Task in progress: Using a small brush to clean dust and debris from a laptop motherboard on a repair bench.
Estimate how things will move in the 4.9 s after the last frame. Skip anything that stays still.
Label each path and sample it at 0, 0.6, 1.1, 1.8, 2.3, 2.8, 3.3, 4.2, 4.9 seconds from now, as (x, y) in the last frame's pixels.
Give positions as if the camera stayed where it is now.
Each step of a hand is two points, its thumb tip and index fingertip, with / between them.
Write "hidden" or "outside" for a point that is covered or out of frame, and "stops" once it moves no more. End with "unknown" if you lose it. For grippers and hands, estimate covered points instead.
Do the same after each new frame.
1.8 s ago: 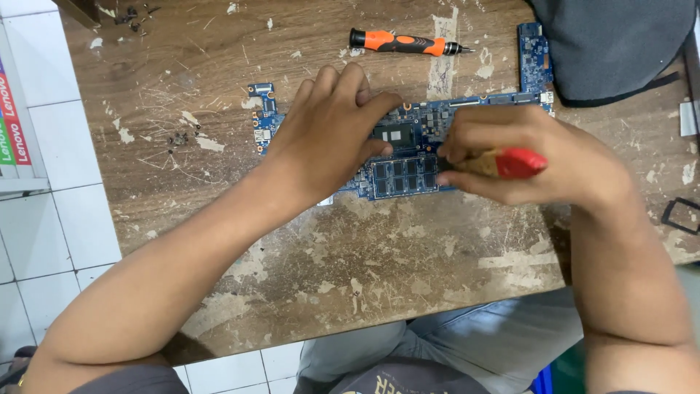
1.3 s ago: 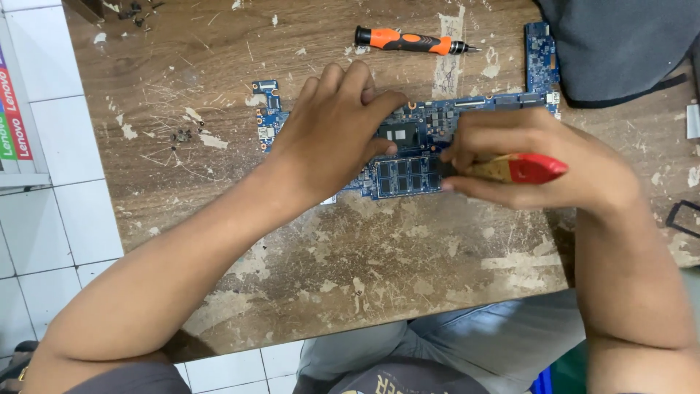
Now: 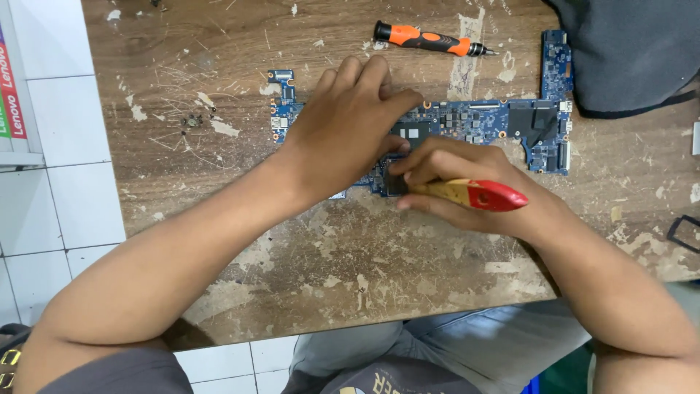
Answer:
small wooden brush with red-tipped handle: (457, 192) (453, 197) (450, 197) (461, 211) (565, 146) (560, 109) (540, 103) (549, 114) (525, 177)
right hand: (404, 213)/(422, 188) (392, 219)/(417, 193) (392, 227)/(409, 199) (406, 232)/(407, 203) (466, 151)/(493, 128) (480, 117)/(511, 117) (481, 125)/(511, 134) (491, 124)/(507, 127) (480, 199)/(480, 196)

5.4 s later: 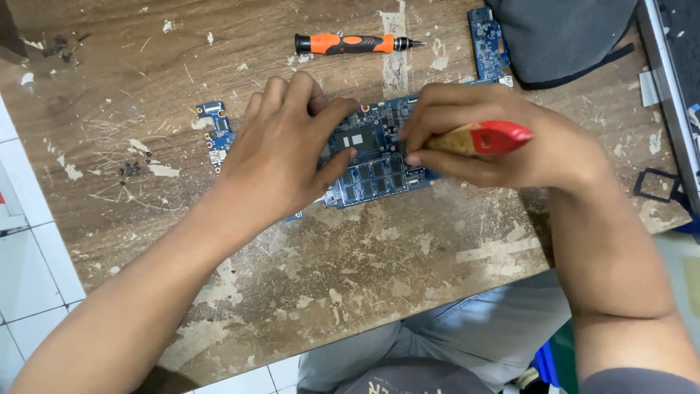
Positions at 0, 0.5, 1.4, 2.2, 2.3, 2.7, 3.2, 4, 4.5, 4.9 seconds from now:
small wooden brush with red-tipped handle: (467, 140) (450, 164) (461, 127) (463, 183) (467, 161) (466, 183) (496, 158) (485, 130) (434, 133) (357, 177)
left hand: (353, 153)/(351, 103) (352, 156)/(351, 104) (352, 157)/(350, 107) (353, 157)/(352, 106) (353, 156)/(352, 104) (353, 155)/(353, 106) (354, 154)/(352, 106) (351, 156)/(351, 108) (336, 143)/(359, 104) (334, 141)/(354, 111)
right hand: (414, 172)/(408, 164) (415, 190)/(412, 189) (410, 149)/(403, 132) (436, 211)/(438, 220) (431, 192)/(425, 195) (438, 211)/(440, 218) (452, 194)/(457, 203) (450, 184)/(447, 175) (396, 172)/(404, 165) (323, 202)/(328, 186)

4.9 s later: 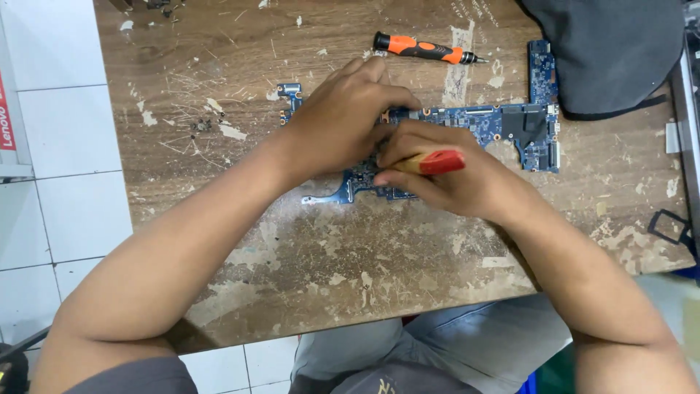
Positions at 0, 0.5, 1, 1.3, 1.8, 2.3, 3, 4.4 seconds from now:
small wooden brush with red-tipped handle: (419, 164) (445, 161) (437, 200) (449, 186) (434, 200) (461, 176) (439, 112) (473, 74)
left hand: (392, 132)/(416, 107) (394, 134)/(416, 107) (398, 140)/(417, 109) (397, 137)/(417, 108) (397, 141)/(418, 109) (397, 143)/(417, 107) (368, 158)/(377, 114) (376, 163)/(379, 124)
right hand: (382, 182)/(389, 169) (396, 180)/(396, 182) (392, 216)/(392, 211) (390, 196)/(392, 189) (389, 215)/(389, 212) (407, 202)/(399, 200) (401, 131)/(398, 134) (444, 100)/(463, 112)

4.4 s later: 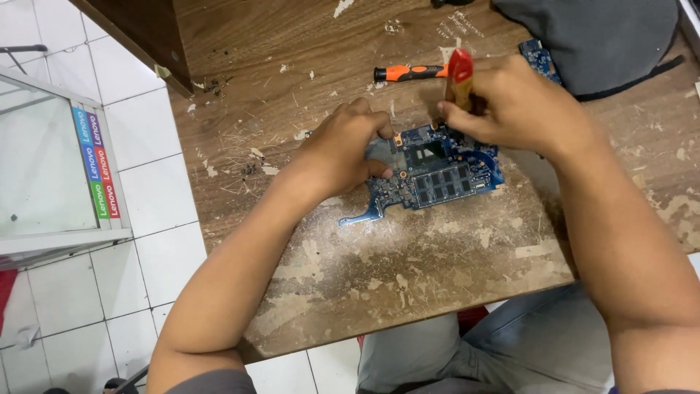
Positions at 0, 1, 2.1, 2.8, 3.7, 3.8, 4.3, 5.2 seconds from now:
small wooden brush with red-tipped handle: (459, 85) (452, 97) (472, 101) (444, 124) (459, 100) (470, 94) (478, 91) (477, 105)
right hand: (439, 113)/(459, 119) (414, 128)/(421, 129) (437, 137)/(433, 138) (416, 150)/(419, 145) (439, 138)/(455, 139) (449, 126)/(454, 127) (455, 127)/(446, 123) (467, 121)/(450, 122)

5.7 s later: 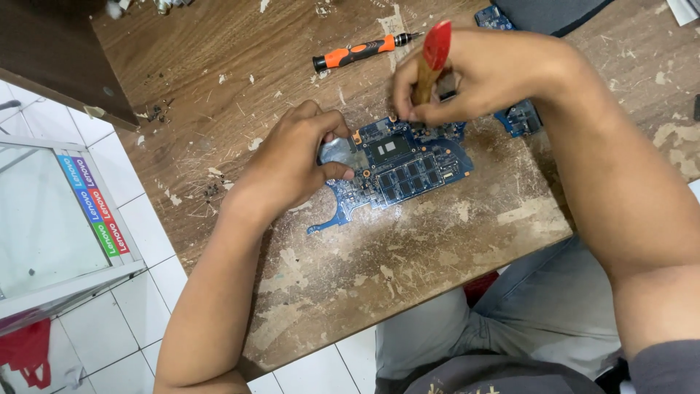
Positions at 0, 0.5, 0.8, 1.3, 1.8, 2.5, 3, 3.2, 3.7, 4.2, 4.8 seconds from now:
small wooden brush with red-tipped handle: (429, 68) (435, 69) (435, 73) (444, 61) (446, 60) (478, 73) (488, 89) (457, 62) (445, 99) (462, 85) (472, 139)
left hand: (353, 180)/(348, 144) (352, 178)/(347, 144) (352, 179)/(345, 146) (354, 178)/(345, 143) (354, 179)/(348, 142) (355, 177)/(348, 143) (355, 177)/(348, 143) (355, 177)/(349, 143) (356, 177)/(349, 143) (356, 178)/(349, 144) (436, 216)/(424, 108)
right hand: (418, 113)/(407, 125) (427, 103)/(417, 113) (427, 114)/(417, 122) (428, 94)/(413, 106) (443, 109)/(424, 115) (455, 124)/(445, 140) (483, 124)/(455, 139) (452, 127)/(427, 113) (416, 141)/(425, 122) (405, 122)/(424, 110) (428, 153)/(446, 155)

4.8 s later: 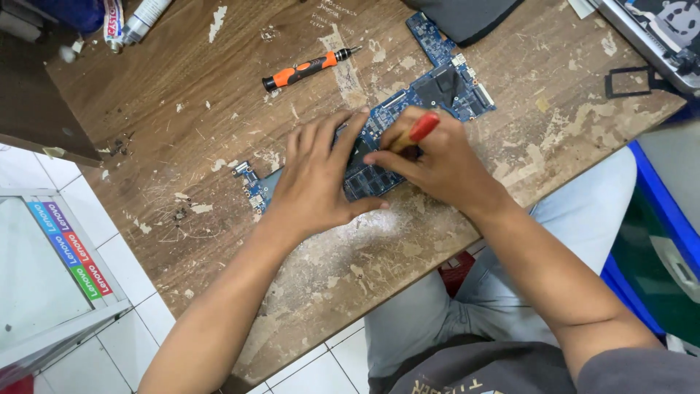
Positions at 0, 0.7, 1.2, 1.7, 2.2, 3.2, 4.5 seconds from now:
small wooden brush with red-tipped handle: (409, 136) (436, 87) (423, 67) (387, 71) (410, 82) (403, 81) (395, 81)
left hand: (391, 210)/(364, 112) (386, 205)/(363, 115) (378, 208)/(362, 123) (370, 211)/(349, 122) (370, 216)/(348, 123) stops
right hand: (372, 153)/(389, 152) (402, 99)/(415, 126) (386, 99)/(391, 104) (382, 124)/(370, 127) (401, 117)/(403, 121) (392, 111)/(385, 115) (374, 118)/(365, 116)

